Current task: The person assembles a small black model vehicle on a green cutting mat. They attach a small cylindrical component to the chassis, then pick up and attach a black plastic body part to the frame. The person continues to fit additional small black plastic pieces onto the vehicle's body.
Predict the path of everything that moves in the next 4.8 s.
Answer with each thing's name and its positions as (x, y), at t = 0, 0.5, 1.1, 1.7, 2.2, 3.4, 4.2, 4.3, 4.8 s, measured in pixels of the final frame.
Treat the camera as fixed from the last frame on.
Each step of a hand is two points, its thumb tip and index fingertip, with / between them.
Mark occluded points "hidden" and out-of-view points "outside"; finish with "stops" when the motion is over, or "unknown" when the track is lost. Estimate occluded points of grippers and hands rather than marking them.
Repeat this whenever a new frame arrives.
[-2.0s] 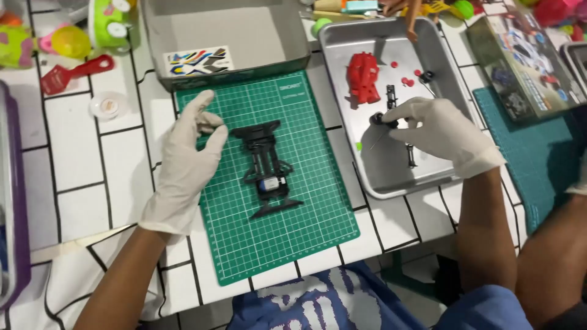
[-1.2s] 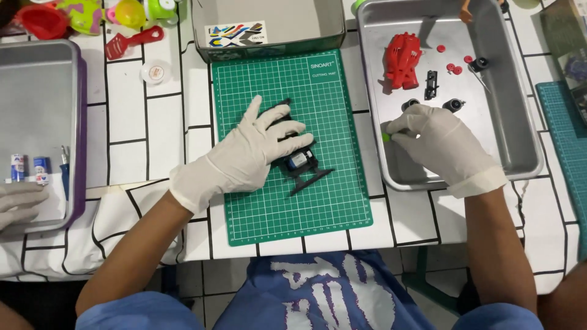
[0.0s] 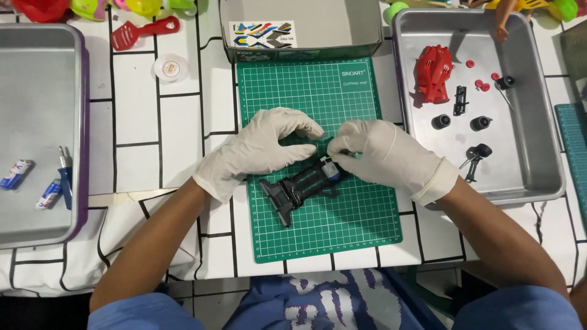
black model car chassis: (308, 182) (307, 182) (320, 172) (317, 179) (318, 177) (313, 174) stops
black wheel on metal axle: (482, 150) (482, 150) (482, 150) (502, 147) (390, 212) (367, 212) (347, 197) stops
left hand: (313, 150)/(320, 138) (318, 165)/(318, 151) (346, 176)/(332, 137) (337, 203)/(341, 154) (336, 203)/(337, 146) (330, 204)/(336, 152) stops
right hand: (336, 156)/(328, 150) (335, 154)/(328, 150) (491, 137)/(482, 124) (501, 153)/(501, 141) (382, 215)/(399, 196) (362, 218)/(372, 213) (343, 203)/(353, 198) (343, 202)/(352, 200) (342, 197)/(351, 197)

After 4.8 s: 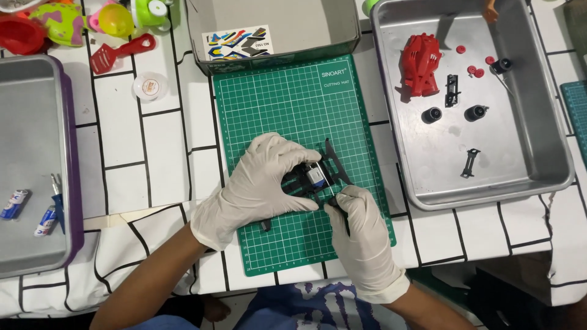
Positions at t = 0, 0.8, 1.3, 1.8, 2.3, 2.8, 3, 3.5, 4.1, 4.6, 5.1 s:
black model car chassis: (298, 182) (298, 186) (301, 191) (302, 193) (304, 197) stops
black wheel on metal axle: (335, 202) (323, 215) (319, 221) (321, 222) (321, 224) (321, 223) (320, 227) (321, 229) (323, 227) (320, 230) (318, 231)
left hand: (318, 213)/(318, 158) (312, 210)/(322, 165) (324, 246)/(326, 173) (330, 236)/(326, 173) (328, 247)/(324, 174) (326, 246)/(325, 173) (316, 261)/(327, 174) (314, 240)/(325, 179) (313, 239)/(327, 179) (325, 244)/(326, 181) (327, 244)/(324, 183)
right hand: (331, 205)/(339, 205) (325, 219)/(334, 203) (318, 231)/(336, 167) (325, 232)/(333, 171) (319, 223)/(334, 185) (320, 226)/(318, 211) (322, 228)/(317, 215) (317, 230)/(324, 220) (322, 228)/(328, 218) (321, 236)/(331, 177) (318, 236)/(330, 177)

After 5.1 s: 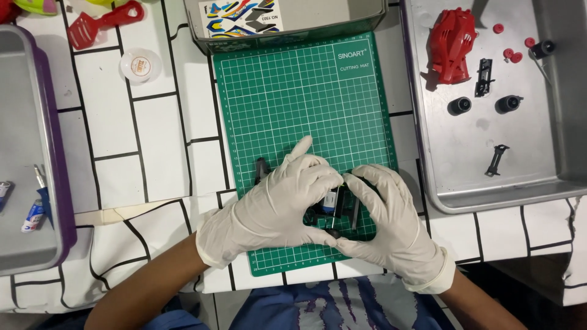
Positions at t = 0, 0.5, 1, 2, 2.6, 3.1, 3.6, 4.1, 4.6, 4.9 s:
black model car chassis: (314, 201) (316, 200) (316, 200) (320, 214) (317, 213) (319, 213) (318, 211) (324, 216) (319, 199) (319, 196)
black wheel on metal axle: (332, 235) (335, 234) (333, 234) (342, 248) (338, 245) (340, 245) (341, 244) (344, 248) (343, 232) (342, 227)
left hand: (342, 250)/(340, 183) (339, 252)/(344, 184) (338, 251)/(346, 188) (353, 267)/(346, 196) (345, 259)/(342, 197) (343, 264)/(337, 196) (341, 260)/(339, 194) (347, 261)/(345, 180) (352, 244)/(337, 179) (346, 240)/(338, 179)
right hand: (331, 238)/(347, 177) (332, 239)/(349, 177) (331, 242)/(354, 174) (335, 251)/(353, 190) (338, 250)/(347, 186) (338, 249)/(348, 187) (339, 250)/(350, 187) (346, 242)/(364, 196) (340, 235)/(352, 174) (338, 230)/(352, 171)

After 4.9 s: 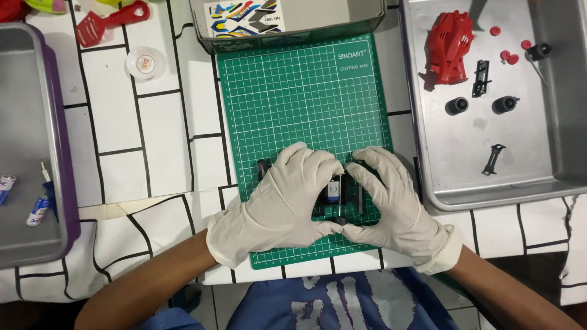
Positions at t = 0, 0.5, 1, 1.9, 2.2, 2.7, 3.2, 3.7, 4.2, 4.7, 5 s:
black model car chassis: (317, 191) (305, 190) (306, 199) (305, 199) (306, 197) (305, 197) (305, 198) (307, 197) (309, 198) (316, 197) (319, 203)
black wheel on metal axle: (339, 221) (347, 232) (355, 232) (351, 228) (358, 223) (352, 214) (348, 216) (348, 212) (349, 220) (358, 244) (358, 244)
left hand: (343, 234)/(336, 173) (333, 235)/(319, 153) (326, 224)/(322, 168) (324, 228)/(320, 167) (326, 224)/(322, 168) (325, 222)/(322, 171) (327, 224)/(320, 168) (329, 226)/(318, 166) (328, 228)/(321, 163) (336, 230)/(340, 169) (337, 267)/(343, 176)
right hand: (335, 224)/(349, 166) (345, 218)/(366, 180) (339, 217)/(356, 207) (341, 218)/(354, 205) (343, 217)/(360, 207) (345, 215)/(352, 210) (340, 214)/(353, 209) (341, 214)/(353, 214) (340, 220)/(352, 203) (361, 224)/(369, 186) (354, 217)/(356, 183)

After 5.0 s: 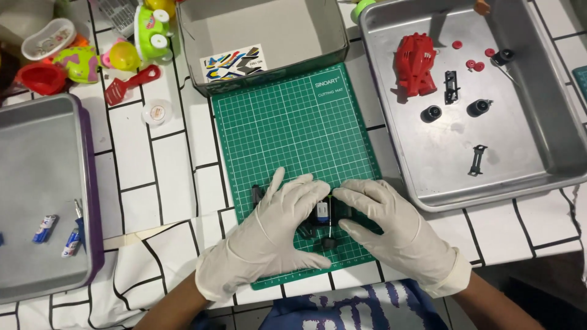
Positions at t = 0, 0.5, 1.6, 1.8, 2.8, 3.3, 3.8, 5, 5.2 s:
black model car chassis: (307, 213) (304, 212) (307, 212) (305, 210) (308, 208) (305, 205) (303, 199) stops
black wheel on metal axle: (328, 243) (321, 245) (328, 240) (327, 239) (327, 227) (320, 220) stops
black wheel: (478, 108) (478, 108) (478, 108) (478, 108) (478, 108) (478, 108) (485, 102) (338, 180) (336, 181)
left hand: (331, 274)/(327, 186) (334, 260)/(327, 188) (334, 251)/(327, 192) (330, 245)/(326, 191) (333, 248)/(317, 174) (337, 238)/(300, 172) (327, 215)/(311, 164) (315, 225)/(315, 167) (317, 224)/(314, 166)
right hand: (342, 224)/(335, 189) (337, 257)/(333, 192) (335, 248)/(334, 179) (332, 247)/(331, 177) (330, 235)/(333, 175) (455, 155)/(450, 144) (476, 111)/(487, 98) (339, 186)/(331, 168) (340, 187)/(331, 170)

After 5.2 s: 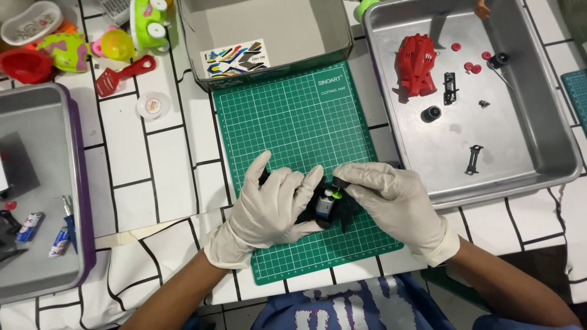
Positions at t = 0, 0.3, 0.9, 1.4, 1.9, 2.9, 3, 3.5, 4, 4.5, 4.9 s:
black model car chassis: (309, 201) (307, 200) (296, 190) (294, 198) (292, 196) (295, 191) stops
black wheel: (340, 182) (336, 181) (326, 172) (326, 176) (323, 174) (324, 167) stops
black wheel on metal axle: (498, 60) (498, 60) (498, 60) (498, 60) (498, 60) (498, 60) (498, 60) (499, 62) (511, 50) (525, 67) (516, 54)
left hand: (324, 225)/(322, 168) (328, 220)/(320, 165) (288, 216)/(265, 177) (284, 217)/(256, 187) (282, 216)/(253, 188) (271, 228)/(248, 145) (271, 226)/(249, 145) (272, 230)/(253, 153) (263, 232)/(250, 159) (250, 233)/(240, 157) (227, 234)/(213, 167)
right hand: (344, 188)/(337, 172) (346, 189)/(335, 172) (319, 214)/(320, 162) (323, 217)/(313, 167) (321, 215)/(309, 164) (488, 108)/(484, 90) (487, 110)/(483, 96) (493, 81)/(491, 68) (509, 64)/(502, 43) (521, 79)/(506, 76) (518, 67)/(496, 59)

